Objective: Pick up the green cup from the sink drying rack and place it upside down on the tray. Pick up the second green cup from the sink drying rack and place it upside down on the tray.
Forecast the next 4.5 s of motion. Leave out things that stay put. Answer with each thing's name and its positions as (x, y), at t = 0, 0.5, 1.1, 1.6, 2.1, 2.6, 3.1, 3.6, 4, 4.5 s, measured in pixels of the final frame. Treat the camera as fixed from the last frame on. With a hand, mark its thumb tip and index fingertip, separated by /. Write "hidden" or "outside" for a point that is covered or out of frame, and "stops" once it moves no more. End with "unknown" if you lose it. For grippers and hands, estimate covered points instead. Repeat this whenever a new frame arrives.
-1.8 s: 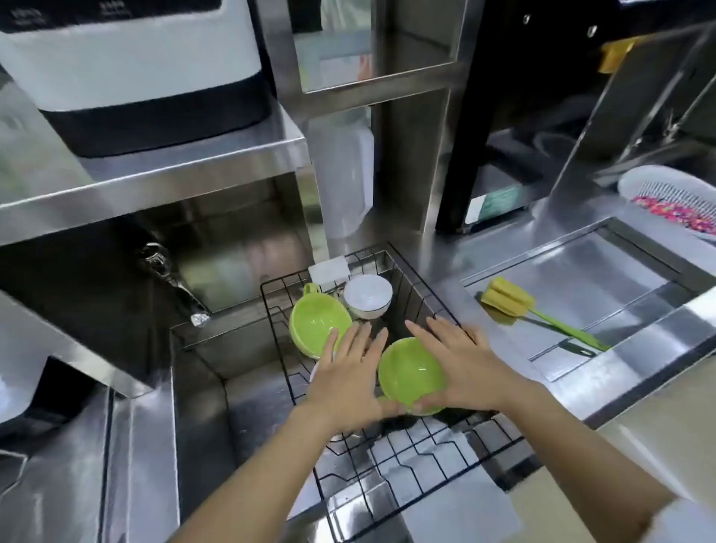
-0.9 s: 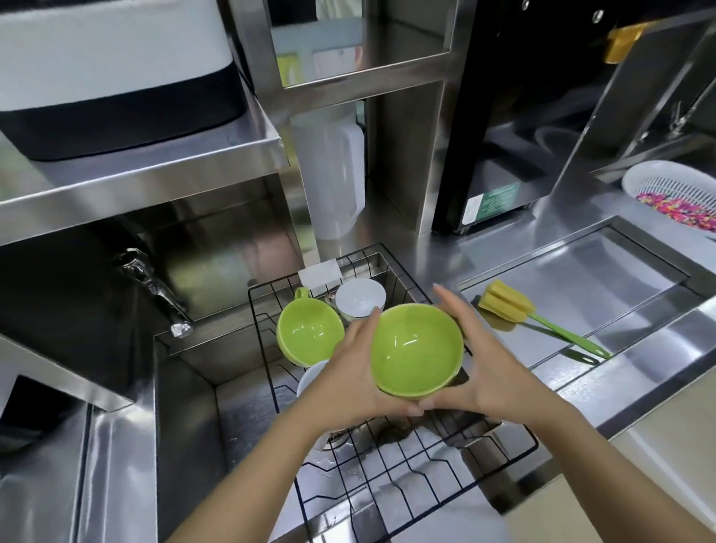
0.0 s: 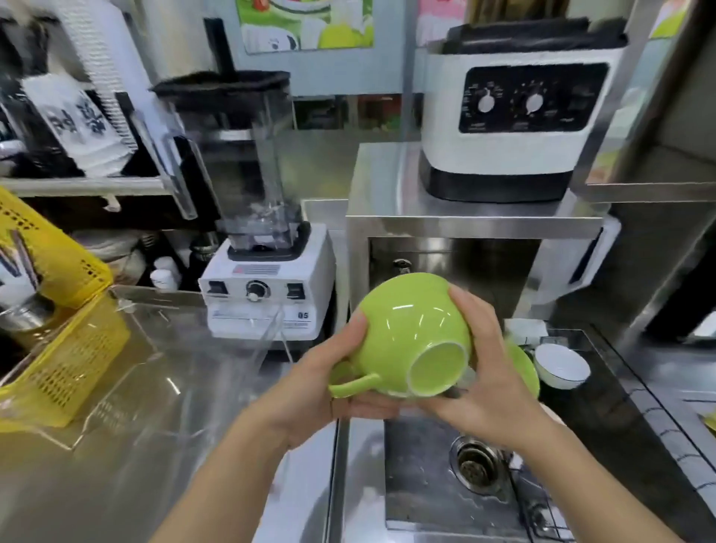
large green cup: (412, 334) (192, 328) (207, 324) (225, 336) (226, 340) stops
green cup: (522, 369) (522, 369) (522, 369) (522, 369) (522, 369) (522, 369) (522, 369) (522, 369) (513, 368) (514, 357)
left hand: (381, 329)/(410, 349) (137, 333)/(142, 284) (185, 301)/(193, 285) (208, 301)/(215, 308) (219, 304)/(223, 312) (214, 275)/(213, 276) (450, 306)/(442, 294) (516, 348)/(496, 329) (499, 353)/(486, 347) (491, 337)/(480, 339)
right hand: (400, 395)/(447, 281) (150, 410)/(216, 276) (161, 363)/(232, 291) (179, 361)/(254, 316) (172, 355)/(263, 306) (220, 337)/(268, 288) (432, 333)/(468, 303) (531, 366)/(549, 370) (524, 377)/(538, 393) (541, 380)/(538, 380)

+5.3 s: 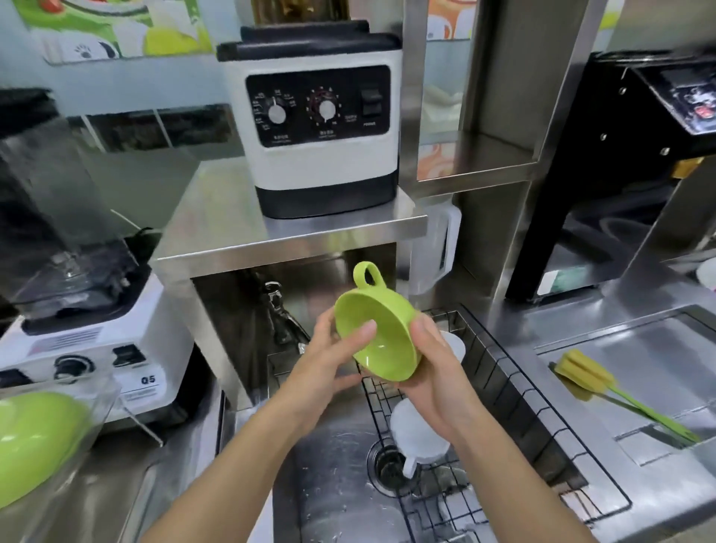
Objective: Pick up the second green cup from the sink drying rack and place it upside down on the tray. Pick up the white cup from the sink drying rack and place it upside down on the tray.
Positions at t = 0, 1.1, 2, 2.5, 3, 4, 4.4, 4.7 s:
green cup: (378, 331) outside outside outside outside hidden hidden hidden
left hand: (377, 328)/(363, 306) outside outside outside outside (412, 400)/(390, 358) (427, 417)/(401, 390) (433, 397)/(411, 396)
right hand: (406, 319)/(381, 311) outside outside outside outside (423, 390)/(438, 356) (431, 397)/(434, 437) (444, 378)/(430, 407)

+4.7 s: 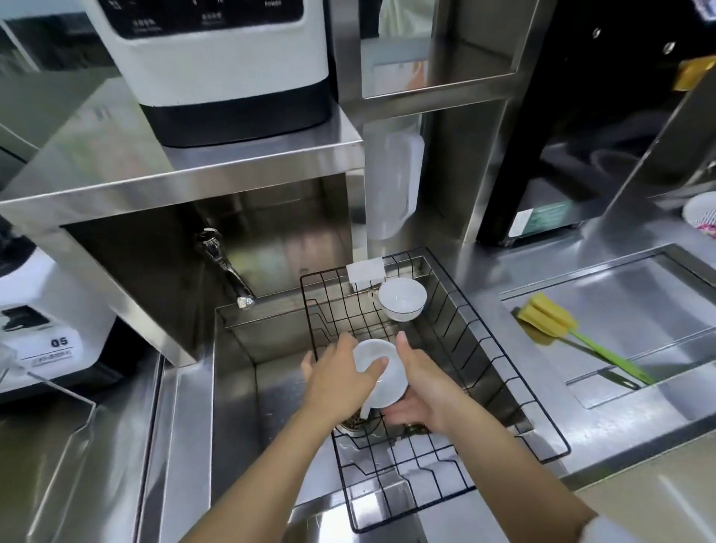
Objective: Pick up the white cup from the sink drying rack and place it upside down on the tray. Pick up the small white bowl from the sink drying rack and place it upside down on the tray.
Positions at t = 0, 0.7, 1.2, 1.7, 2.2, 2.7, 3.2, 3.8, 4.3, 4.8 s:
plain white cup: (377, 373) (233, 349) outside outside outside outside outside stops
left hand: (381, 350)/(360, 349) (232, 358)/(250, 337) outside outside outside outside outside (372, 304)/(344, 275) (396, 297)/(386, 301) (386, 310)/(381, 297)
right hand: (394, 330)/(382, 358) (228, 401)/(259, 298) outside outside outside outside outside (369, 336)/(381, 270) (391, 308)/(420, 286) (428, 274)/(414, 295)

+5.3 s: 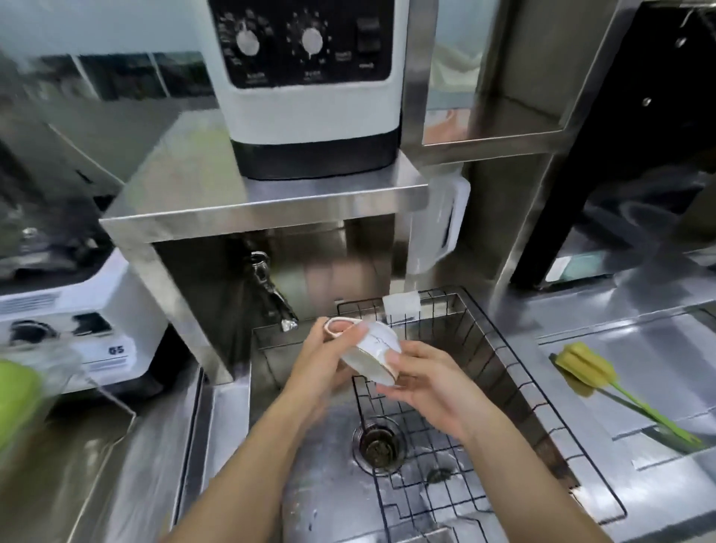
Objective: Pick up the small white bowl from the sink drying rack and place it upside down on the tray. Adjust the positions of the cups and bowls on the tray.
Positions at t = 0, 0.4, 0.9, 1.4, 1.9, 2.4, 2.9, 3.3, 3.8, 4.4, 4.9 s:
small white cup with gold handle: (370, 350) (181, 377) outside outside outside outside outside stops
left hand: (370, 329)/(360, 328) (154, 375)/(151, 358) outside outside outside outside outside outside outside outside outside
right hand: (383, 361)/(375, 350) (168, 434)/(206, 352) outside outside outside outside outside outside outside outside outside

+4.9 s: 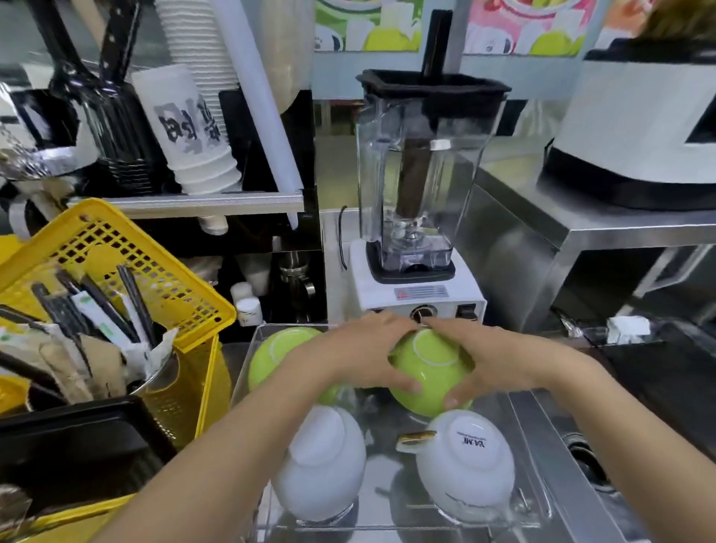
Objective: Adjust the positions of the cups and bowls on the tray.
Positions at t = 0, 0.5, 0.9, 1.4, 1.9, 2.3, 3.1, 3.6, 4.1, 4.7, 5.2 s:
large green cup: (431, 372) (442, 371) (449, 314) (365, 225) (385, 272) (433, 239) (436, 358) (427, 368) (425, 367) (425, 373) (424, 381)
left hand: (422, 387)/(425, 323) (430, 411)/(450, 327) (449, 361)/(441, 260) (373, 205)/(351, 198) (388, 235)/(402, 257) (448, 354)/(397, 185) (463, 402)/(417, 307) (450, 414)/(411, 336) (439, 402)/(414, 322) (435, 404)/(417, 320) (488, 426)/(477, 350)
right hand: (440, 405)/(413, 320) (463, 408)/(428, 329) (471, 349)/(452, 261) (443, 311)/(458, 205) (446, 294)/(425, 289) (486, 284)/(521, 270) (476, 354)/(478, 357) (463, 363)/(466, 362) (463, 371)/(466, 369) (461, 355)/(463, 347) (484, 365)/(480, 347)

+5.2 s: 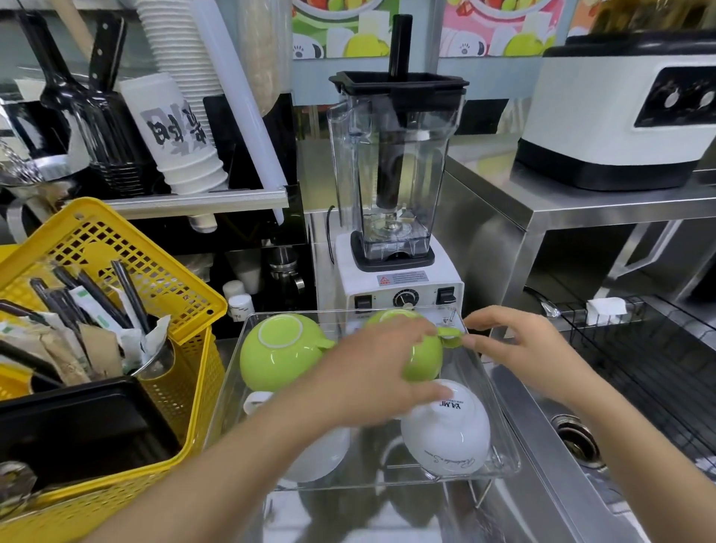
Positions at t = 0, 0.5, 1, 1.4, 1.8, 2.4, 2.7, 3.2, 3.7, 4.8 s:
plain white cup: (310, 446) (310, 446) (310, 446) (310, 446) (310, 446) (310, 446) (310, 446) (310, 446) (310, 446) (301, 431)
small white cup with gold handle: (446, 428) (463, 424) (438, 325) (442, 358) (436, 405) (437, 420) (439, 420) (442, 420) (442, 421) (441, 415)
left hand: (457, 384)/(448, 320) (469, 463)/(489, 378) (473, 315)/(429, 275) (472, 369)/(415, 329) (472, 456)/(424, 343) (464, 447)/(429, 374) (467, 445)/(431, 375) (466, 445)/(436, 369) (471, 451)/(430, 357) (312, 473)/(322, 365)
right hand: (459, 337)/(456, 322) (468, 463)/(443, 384) (459, 414)/(479, 292) (484, 394)/(485, 392) (469, 411)/(470, 408) (464, 413)/(474, 425) (467, 414)/(474, 424) (471, 433)/(475, 428) (473, 424)/(479, 416) (315, 457)/(308, 382)

